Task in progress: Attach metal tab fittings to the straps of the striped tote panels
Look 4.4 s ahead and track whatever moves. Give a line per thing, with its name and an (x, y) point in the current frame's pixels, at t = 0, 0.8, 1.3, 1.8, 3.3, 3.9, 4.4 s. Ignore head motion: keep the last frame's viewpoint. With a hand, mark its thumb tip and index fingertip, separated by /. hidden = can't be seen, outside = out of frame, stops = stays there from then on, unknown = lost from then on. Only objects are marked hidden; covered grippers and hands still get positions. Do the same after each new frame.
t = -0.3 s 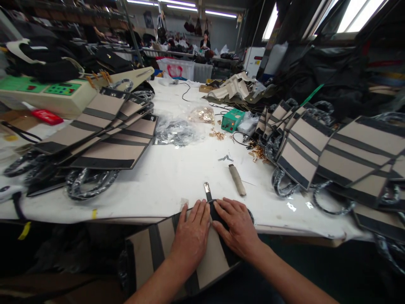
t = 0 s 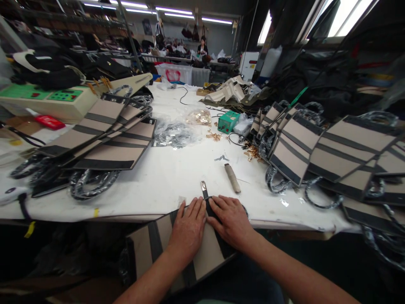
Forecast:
small rectangular metal plate: (218, 159) (218, 159) (215, 160) (204, 203) (209, 207) stops
left hand: (203, 220)/(208, 205) (200, 219)/(205, 204) (201, 220)/(205, 205) (202, 219)/(205, 204) (205, 211)/(206, 204) stops
right hand: (209, 219)/(207, 201) (223, 159)/(224, 155) (218, 161)/(216, 159) (208, 205)/(205, 206) (213, 208)/(209, 206) (221, 185)/(221, 177) (236, 172)/(230, 164)

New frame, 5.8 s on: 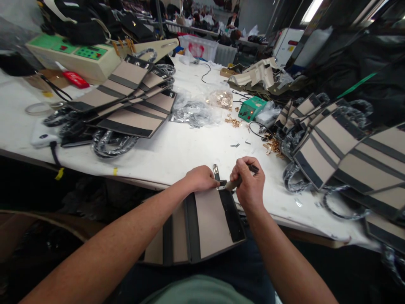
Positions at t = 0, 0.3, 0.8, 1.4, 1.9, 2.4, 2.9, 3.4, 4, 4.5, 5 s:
beige and black striped tote panel: (190, 226) (189, 227) (190, 224) (190, 223) (189, 227) (190, 221) (190, 226) (191, 224) (189, 217) (189, 215) (189, 212)
hand tool with wrapped handle: (241, 177) (232, 177) (242, 174) (226, 177) (226, 181) (230, 177) (244, 181) (249, 178) stops
left hand: (219, 184)/(210, 188) (218, 185)/(212, 188) (218, 185)/(212, 188) (218, 184)/(211, 188) (216, 183)/(211, 189) (217, 183)/(212, 187) (218, 182)/(211, 187) (218, 181)/(213, 185) (209, 240)/(225, 219) (212, 237)/(226, 212) (212, 240)/(227, 210)
right hand: (240, 161)/(241, 166) (230, 161)/(232, 174) (229, 162)/(233, 176) (216, 168)/(221, 181) (223, 168)/(228, 181) (228, 165)/(233, 178) (237, 165)/(239, 179) (229, 192)/(227, 181) (227, 192)/(225, 185) (231, 201)/(227, 191) (231, 203)/(227, 190)

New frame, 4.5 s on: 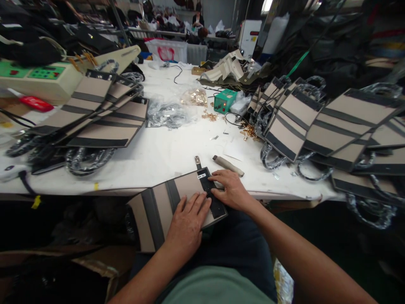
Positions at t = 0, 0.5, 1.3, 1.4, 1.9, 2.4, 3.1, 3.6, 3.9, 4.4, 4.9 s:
hand tool with wrapped handle: (228, 165) (228, 165) (228, 165) (228, 165) (226, 165) (221, 194) (220, 196) (219, 195) (219, 195) (226, 199) (223, 203)
right hand: (214, 189)/(208, 181) (215, 191)/(209, 180) (213, 189)/(209, 180) (215, 183)/(212, 175) (224, 168)/(220, 160) (217, 198)/(210, 192) (216, 197)/(207, 193) (214, 197)/(205, 193) (213, 196)/(205, 193) (217, 200)/(215, 195) (215, 204)/(211, 194)

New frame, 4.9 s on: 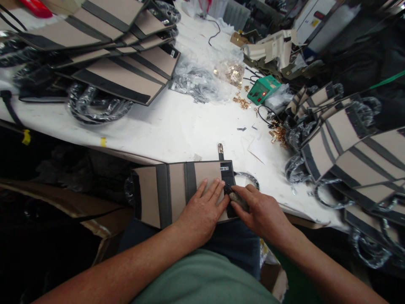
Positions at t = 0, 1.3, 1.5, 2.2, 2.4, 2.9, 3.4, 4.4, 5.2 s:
beige and black striped tote panel: (186, 194) (184, 195) (184, 193) (185, 193) (185, 194) (194, 183) (190, 195) stops
hand tool with wrapped handle: (239, 201) (239, 204) (238, 203) (250, 204) (259, 183) (257, 168) stops
small perforated metal washer: (294, 191) (294, 191) (294, 191) (294, 191) (294, 191) hidden hidden (231, 187) (228, 187)
right hand: (236, 202)/(232, 190) (232, 201)/(231, 187) (232, 200)/(231, 186) (246, 196)/(244, 182) (257, 183)/(259, 168) (288, 178)/(281, 176) (293, 189)/(290, 188) (233, 185)/(230, 184) (231, 186)/(229, 186)

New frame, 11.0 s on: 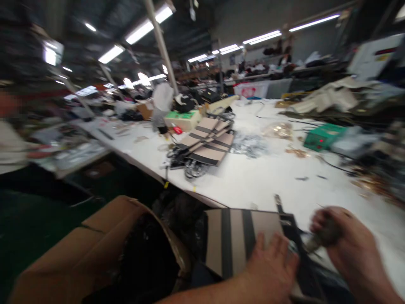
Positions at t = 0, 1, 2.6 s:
beige and black striped tote panel: (253, 247) (249, 239) (250, 245)
hand tool with wrapped handle: (323, 236) (311, 234) (306, 239)
left hand: (304, 303)/(299, 259) (292, 289)/(297, 250) (285, 290)/(292, 256)
right hand: (324, 204)/(317, 209) (300, 214)/(305, 233) (290, 220)/(301, 242)

